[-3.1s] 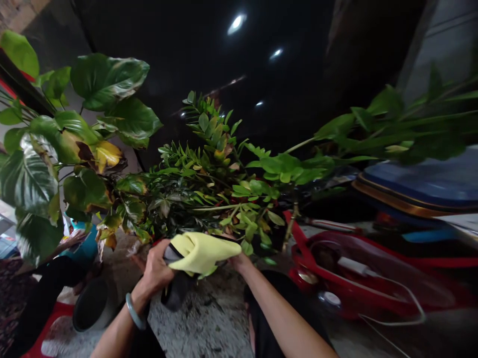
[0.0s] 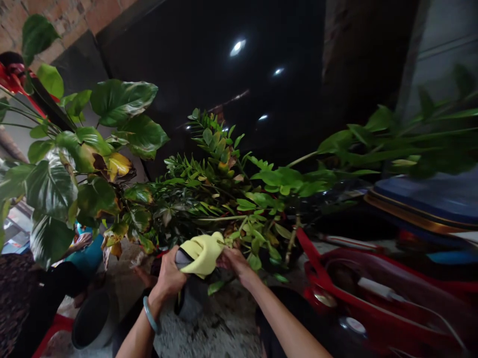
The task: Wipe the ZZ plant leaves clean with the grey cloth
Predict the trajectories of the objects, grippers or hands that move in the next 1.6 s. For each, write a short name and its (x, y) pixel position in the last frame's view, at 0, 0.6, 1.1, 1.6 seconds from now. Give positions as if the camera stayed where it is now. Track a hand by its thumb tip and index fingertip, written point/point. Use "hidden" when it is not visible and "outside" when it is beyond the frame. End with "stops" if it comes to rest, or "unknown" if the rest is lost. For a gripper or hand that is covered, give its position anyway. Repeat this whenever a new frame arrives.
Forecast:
left hand: (192, 264)/(187, 255) (187, 255)/(181, 248) (184, 262)/(179, 254) (182, 263)/(179, 252)

